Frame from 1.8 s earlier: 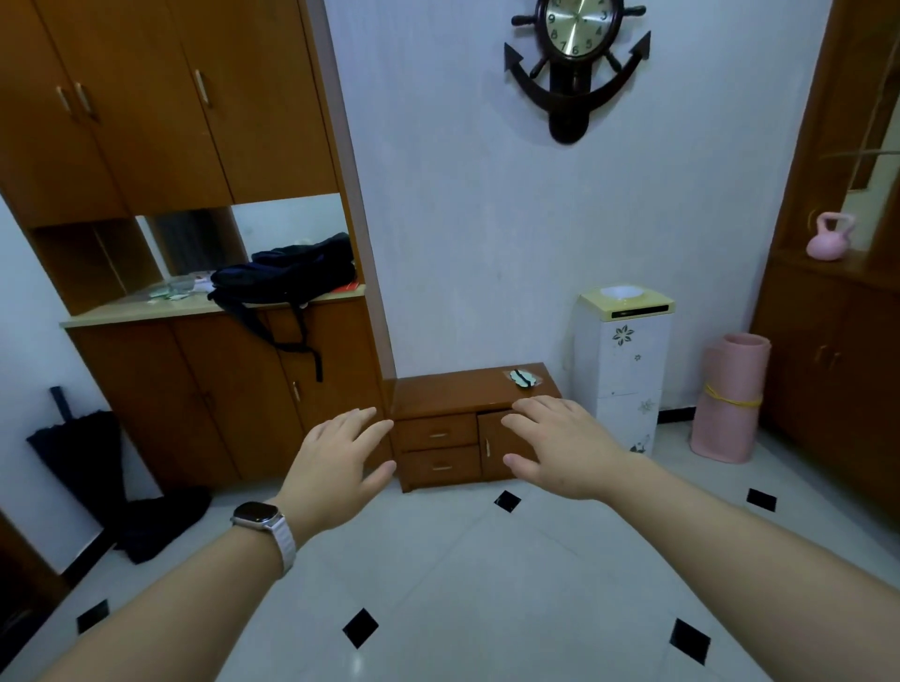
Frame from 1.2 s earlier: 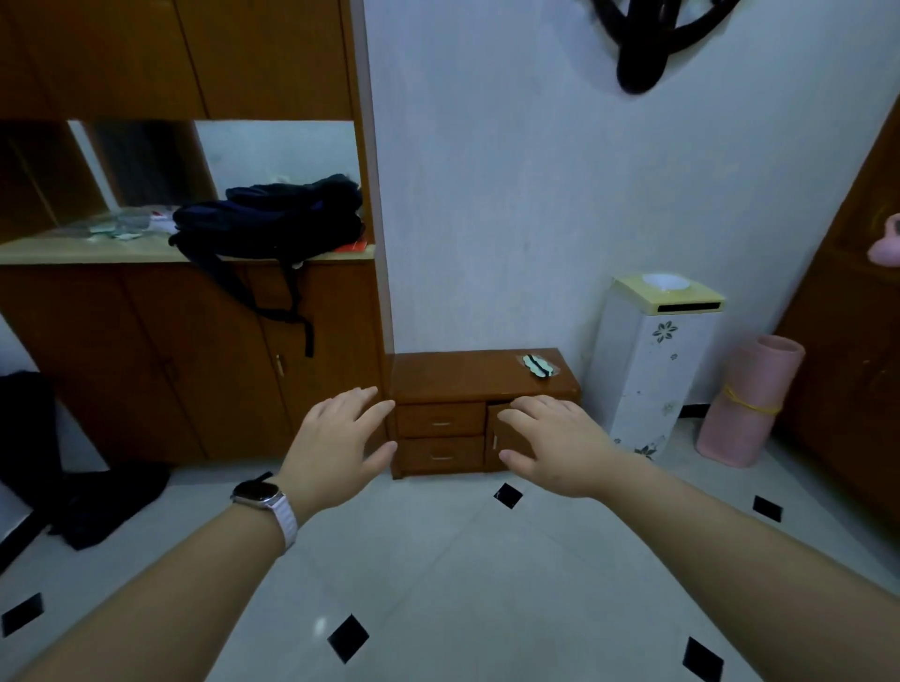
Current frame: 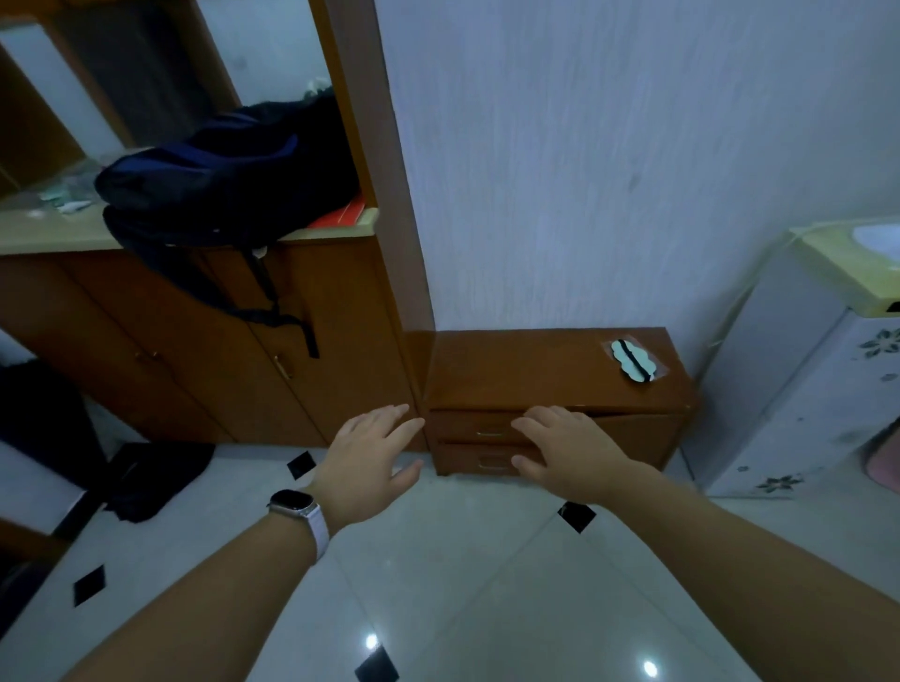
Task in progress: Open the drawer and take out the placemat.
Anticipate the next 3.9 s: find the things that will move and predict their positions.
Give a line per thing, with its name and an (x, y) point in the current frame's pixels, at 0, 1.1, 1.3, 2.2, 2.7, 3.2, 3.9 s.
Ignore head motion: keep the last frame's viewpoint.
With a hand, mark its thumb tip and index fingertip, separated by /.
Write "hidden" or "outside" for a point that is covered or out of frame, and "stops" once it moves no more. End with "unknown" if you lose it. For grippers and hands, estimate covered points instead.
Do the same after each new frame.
wooden drawer with brass handle: (481, 427) (481, 427) (481, 427) (491, 429) (495, 434) (494, 461) (490, 463)
left hand: (420, 461)/(418, 421) (443, 387)/(448, 375) (465, 396)/(470, 384) (473, 407)/(481, 386) stops
right hand: (512, 455)/(511, 419) (475, 400)/(482, 396) (479, 415)/(484, 411) (483, 440)/(484, 434) (480, 458)/(485, 452) (478, 493)/(484, 485) (496, 446)/(496, 441)

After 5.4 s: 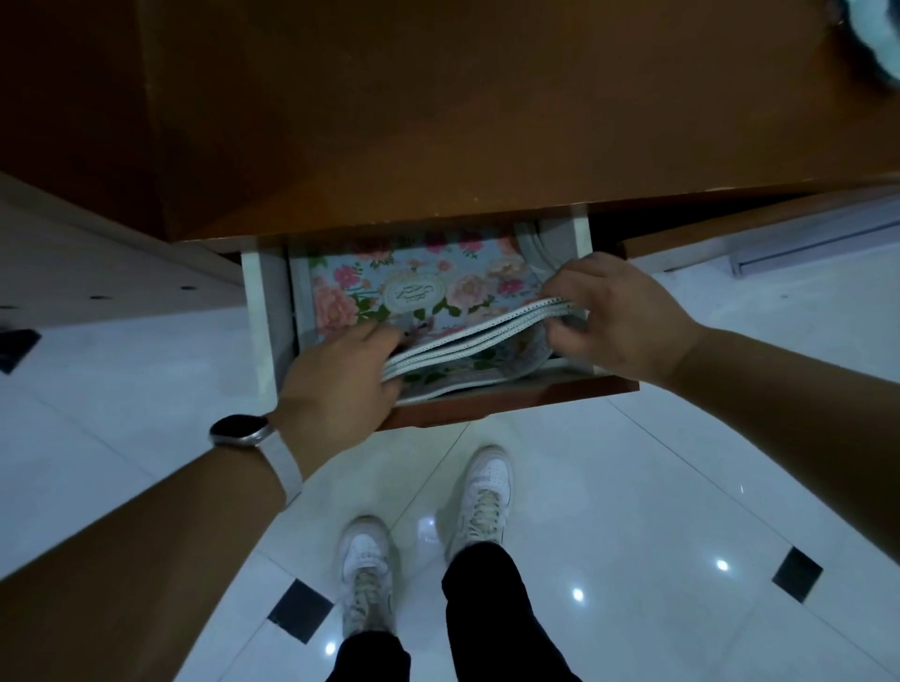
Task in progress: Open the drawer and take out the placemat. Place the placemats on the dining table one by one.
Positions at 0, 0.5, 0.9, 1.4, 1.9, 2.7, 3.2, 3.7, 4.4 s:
blue floral placemat: (418, 290) (410, 296) (411, 298) (410, 295) (411, 295) (407, 296) (409, 288) (409, 272) hidden
pink floral placemat stack: (464, 346) (446, 367) (447, 372) (468, 373) (441, 378) (409, 368) (388, 361) (411, 316) hidden
left hand: (396, 377)/(397, 347) (404, 387)/(397, 351) (414, 383)/(402, 356) (448, 383)/(433, 339) (392, 400)/(435, 350) (376, 387)/(375, 385) (373, 371)/(371, 363) (359, 317)/(369, 296) unknown
right hand: (547, 321)/(546, 303) (509, 372)/(492, 327) (522, 375)/(490, 322) (518, 367)/(485, 320) (513, 371)/(482, 320) (386, 395)/(385, 367) (400, 368)/(402, 350) (478, 330)/(467, 299) unknown

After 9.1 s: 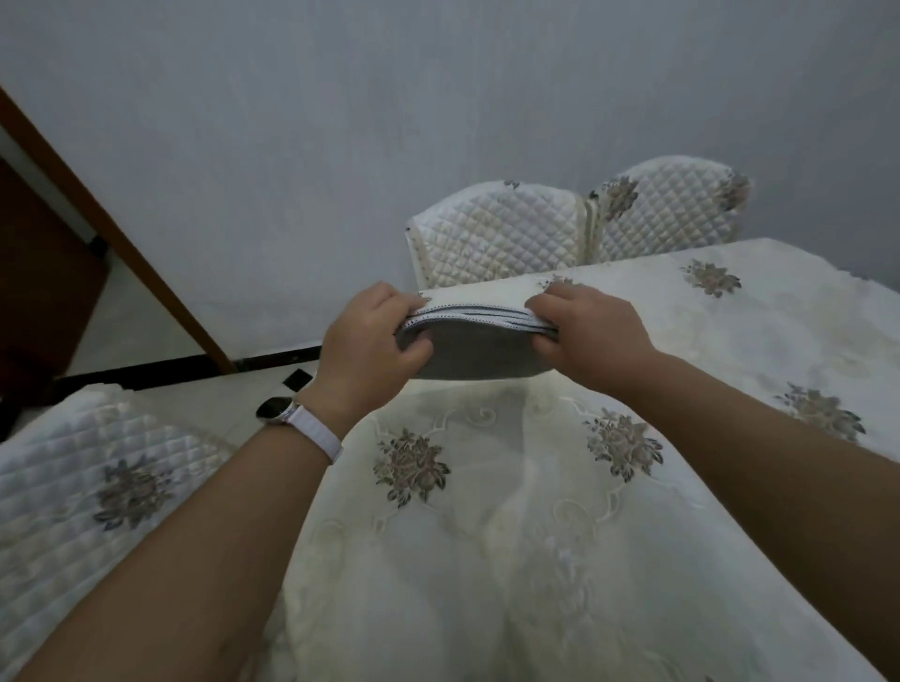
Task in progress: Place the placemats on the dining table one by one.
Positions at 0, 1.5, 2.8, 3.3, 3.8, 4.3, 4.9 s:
blue floral placemat: (475, 309) (479, 416) (526, 477) (680, 604) outside hidden outside
pink floral placemat stack: (475, 346) (492, 411) stops
left hand: (420, 331)/(419, 310) (426, 451)/(408, 434) (463, 502)/(460, 477) (575, 603)/(574, 584) outside outside outside
right hand: (538, 338)/(538, 320) (540, 443)/(549, 417) (634, 519)/(643, 509) outside outside unknown

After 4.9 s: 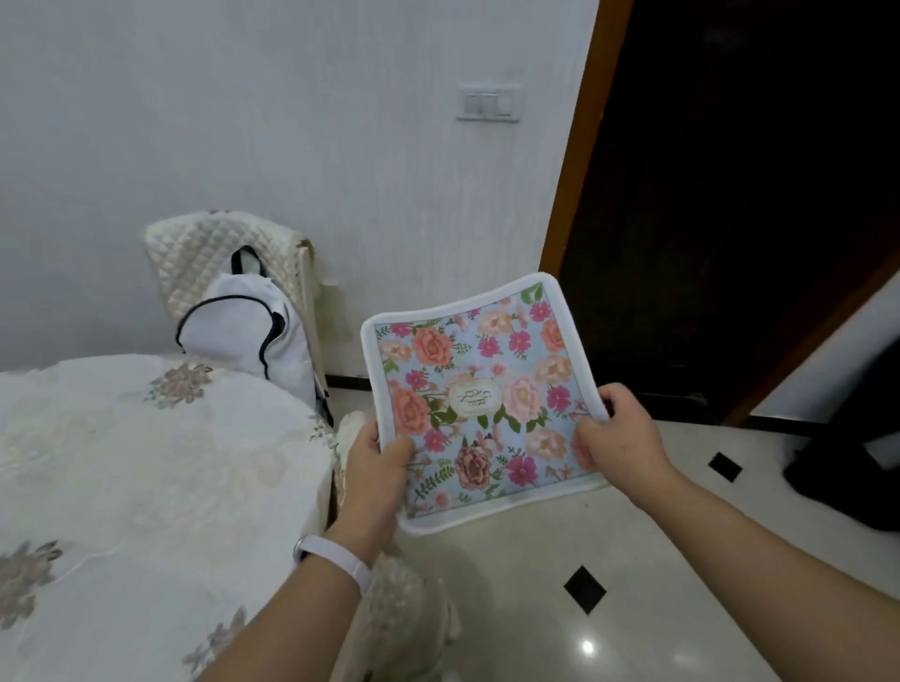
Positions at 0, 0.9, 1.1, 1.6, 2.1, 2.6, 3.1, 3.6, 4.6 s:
blue floral placemat: (477, 398) (394, 300) (396, 284) (334, 300) (250, 307) (151, 370) (105, 442) (105, 465) (127, 471)
left hand: (412, 441)/(412, 423) (366, 321)/(357, 319) (375, 299)/(366, 297) (319, 313)/(309, 314) (220, 322)/(212, 319) (123, 385)/(111, 387) (75, 455)/(65, 457) (67, 493)/(54, 486) (75, 445)/(29, 457)
right hand: (580, 423)/(583, 410) (467, 281)/(470, 273) (468, 259)/(471, 251) (405, 259)/(402, 252) (305, 266)/(299, 256) (211, 303)/(204, 294) (159, 358)/(149, 358) (160, 383)/(152, 374) (87, 442)/(48, 454)

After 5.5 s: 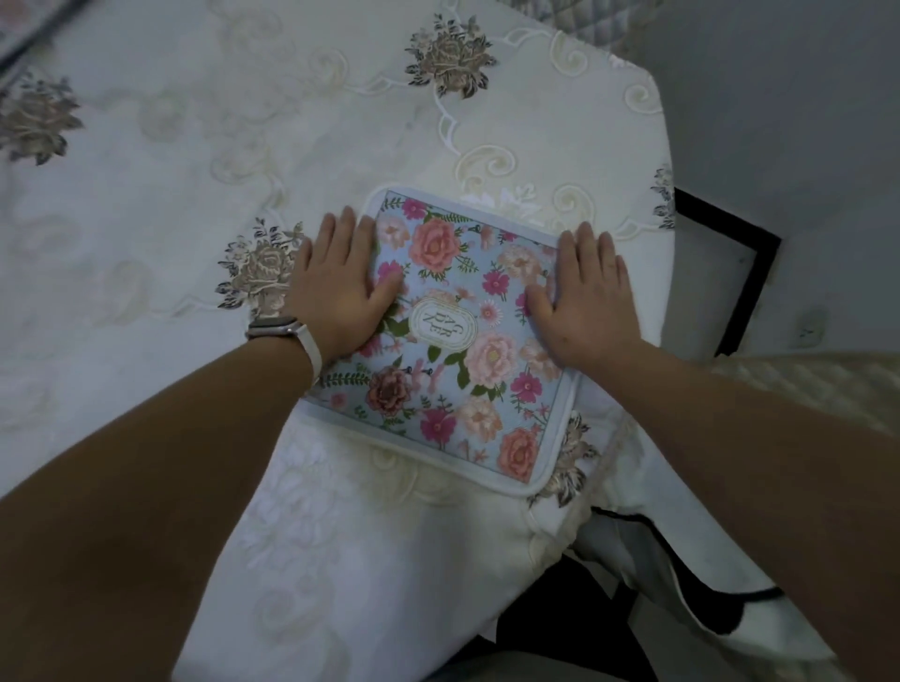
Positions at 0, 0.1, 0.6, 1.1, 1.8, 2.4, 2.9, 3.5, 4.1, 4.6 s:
blue floral placemat: (444, 326) (444, 325) (448, 317) (446, 319) (453, 303) (453, 303) hidden hidden hidden hidden
left hand: (396, 271)/(365, 217) (389, 303)/(359, 246) (435, 407)/(429, 347) (358, 435)/(330, 377) outside/(129, 653) outside outside outside outside outside
right hand: (534, 283)/(570, 235) (525, 311)/(550, 260) (425, 436)/(439, 372) (522, 435)/(529, 375) (327, 636)/(289, 538) outside outside outside outside outside

